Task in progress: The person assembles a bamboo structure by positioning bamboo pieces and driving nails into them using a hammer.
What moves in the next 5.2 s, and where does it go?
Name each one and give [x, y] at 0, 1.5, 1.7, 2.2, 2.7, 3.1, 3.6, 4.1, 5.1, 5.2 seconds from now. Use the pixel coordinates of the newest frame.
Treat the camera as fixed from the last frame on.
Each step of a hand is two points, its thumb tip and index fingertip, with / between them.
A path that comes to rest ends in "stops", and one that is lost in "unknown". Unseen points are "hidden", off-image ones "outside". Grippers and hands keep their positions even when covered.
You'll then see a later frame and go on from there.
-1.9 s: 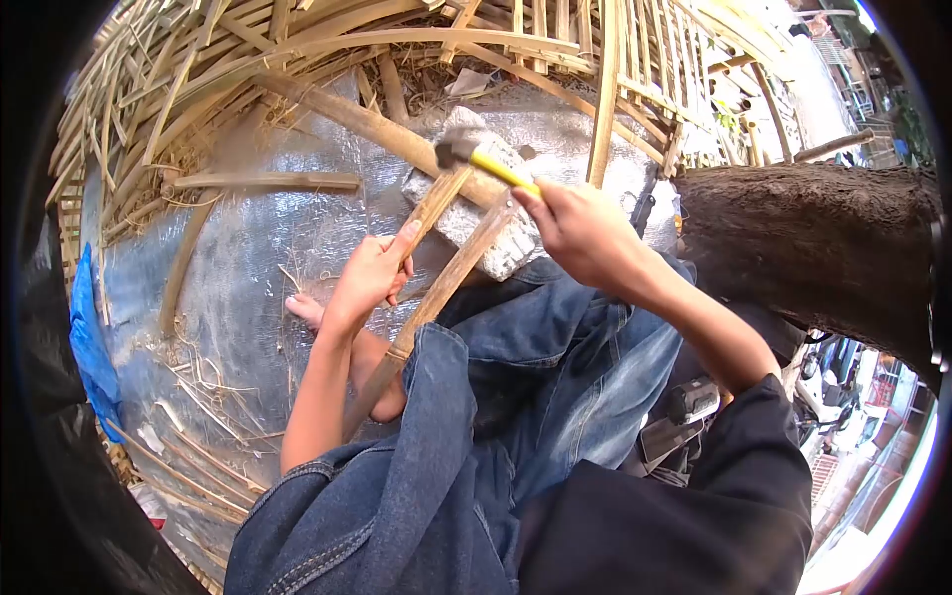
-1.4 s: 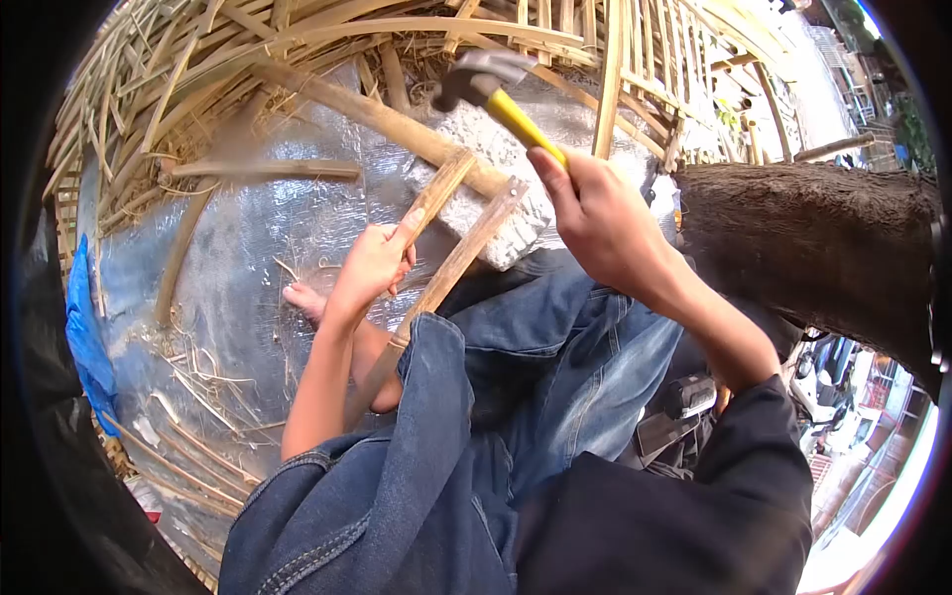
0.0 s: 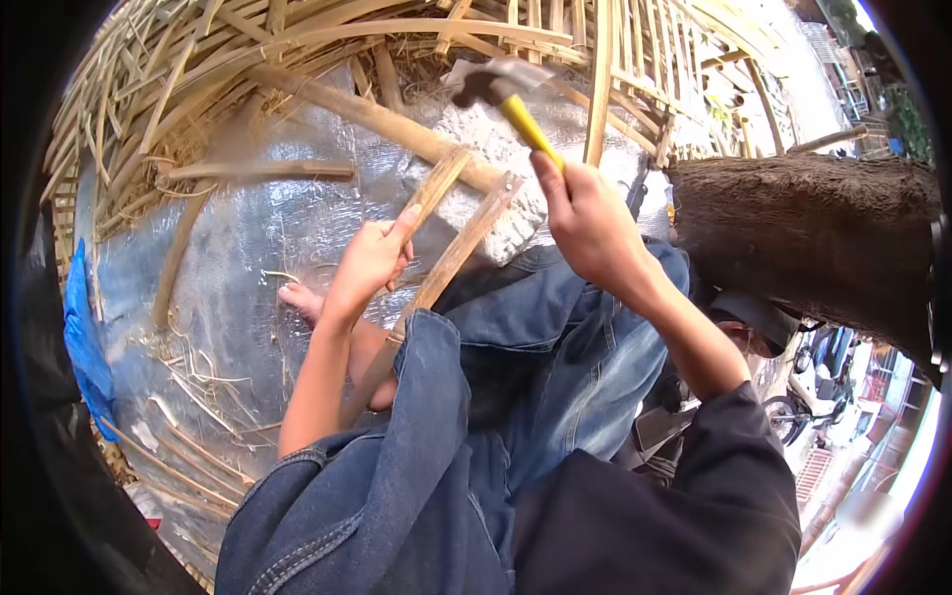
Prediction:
yellow-handled claw hammer: [524, 122] [578, 156] [594, 154] [563, 174] [540, 165] [476, 237] [540, 158] [519, 172] [499, 151] [517, 105]
nailed bamboo slat frame: [439, 184] [206, 109] [310, 160] [443, 196] [440, 201] [445, 199] [442, 205] stops
left hand: [413, 210]/[405, 257] [243, 181]/[225, 233] [293, 173]/[311, 240] [428, 220]/[404, 265] [407, 230]/[414, 257] [393, 262]/[395, 303] [400, 258]/[390, 318] stops
right hand: [533, 157]/[556, 196] [575, 189]/[568, 218] [590, 188]/[580, 218] [578, 209]/[573, 232] [555, 202]/[553, 231] [508, 262]/[531, 254] [558, 183]/[548, 215] [543, 197]/[552, 208] [534, 151]/[550, 169] [542, 132]/[548, 153]

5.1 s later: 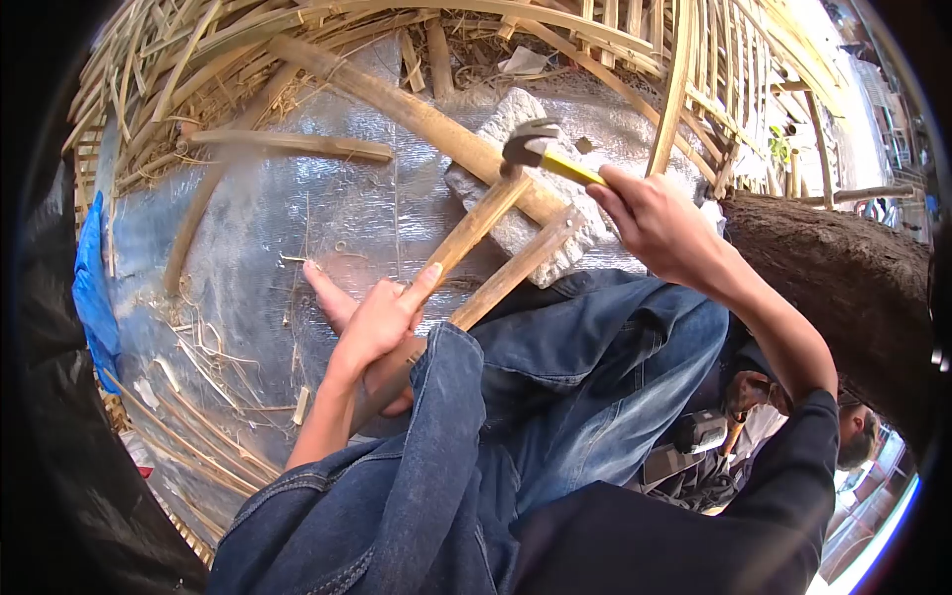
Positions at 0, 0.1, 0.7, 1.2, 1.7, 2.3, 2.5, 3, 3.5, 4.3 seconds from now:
yellow-handled claw hammer: [562, 167] [594, 119] [586, 172] [563, 223] [634, 222] [571, 218] [621, 213] [676, 247] [676, 252] [687, 258]
nailed bamboo slat frame: [485, 213] [486, 215] [487, 214] [482, 222] [487, 218] [489, 217] [492, 211] [478, 215] [461, 228] hidden
left hand: [434, 267]/[407, 330] [435, 269]/[409, 332] [434, 268]/[410, 331] [440, 266]/[409, 329] [438, 266]/[409, 328] [442, 266]/[414, 327] [439, 266]/[410, 324] [420, 303]/[386, 301] [374, 339]/[337, 300] unknown
right hand: [604, 175]/[616, 196] [620, 158]/[620, 180] [610, 211]/[624, 219] [593, 252]/[602, 242] [613, 259]/[625, 250] [583, 259]/[599, 259] [624, 260]/[629, 264] [663, 272]/[651, 263] [660, 280]/[651, 274] [659, 287]/[652, 288]

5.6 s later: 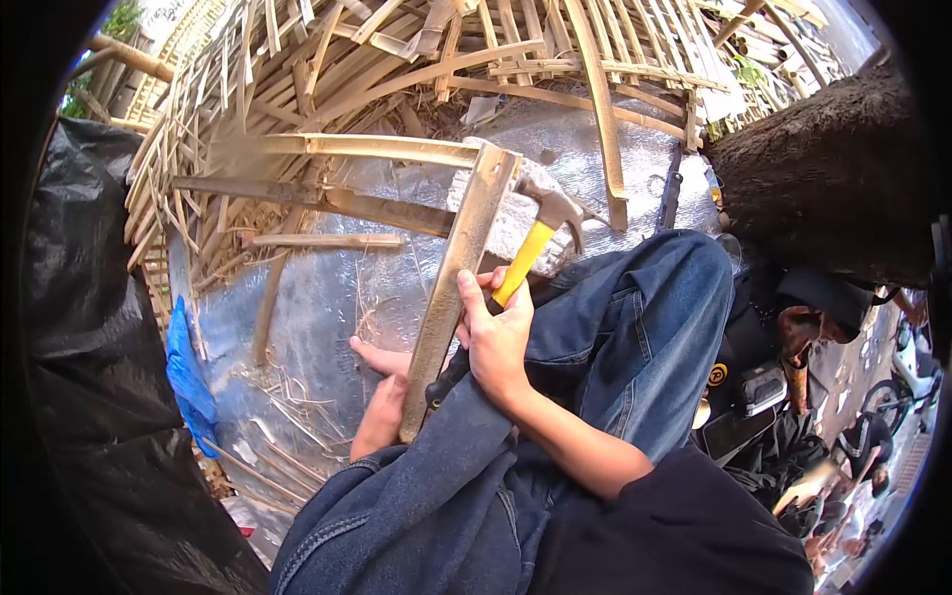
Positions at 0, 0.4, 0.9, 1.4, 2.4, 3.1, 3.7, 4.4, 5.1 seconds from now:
yellow-handled claw hammer: [527, 256] [503, 284] [418, 285] [570, 199] [520, 194] [508, 200] [502, 207] [512, 165] [512, 205]
nailed bamboo slat frame: [464, 245] [452, 269] [387, 305] [469, 248] [475, 241] hidden hidden hidden hidden
left hand: [405, 374]/[414, 375] [421, 397]/[441, 412] [410, 415]/[428, 423] [421, 364]/[430, 389] [439, 333]/[454, 356] unknown
right hand: [465, 275]/[492, 283] [451, 305]/[476, 305] [396, 343]/[421, 320] [558, 217]/[545, 236] [537, 201]/[554, 221] [531, 217]/[547, 223] [524, 222]/[542, 231] [528, 209]/[545, 226] [529, 223]/[545, 234]

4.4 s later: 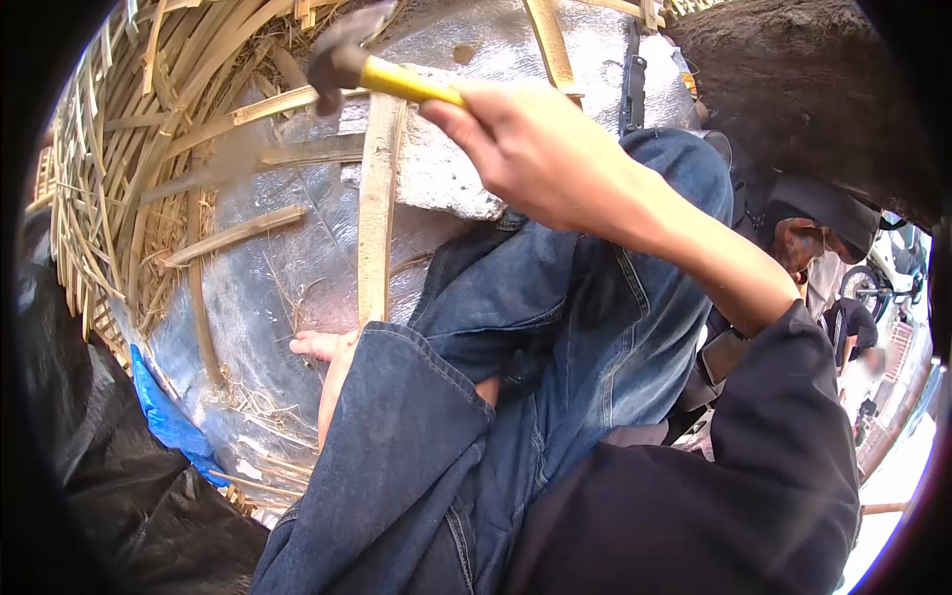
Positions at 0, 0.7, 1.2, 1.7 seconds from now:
yellow-handled claw hammer: [399, 82] [413, 141] [491, 69] [481, 112]
right hand: [437, 143]/[470, 159] [444, 162]/[474, 169] [509, 95]/[528, 130] [506, 156]/[516, 164]

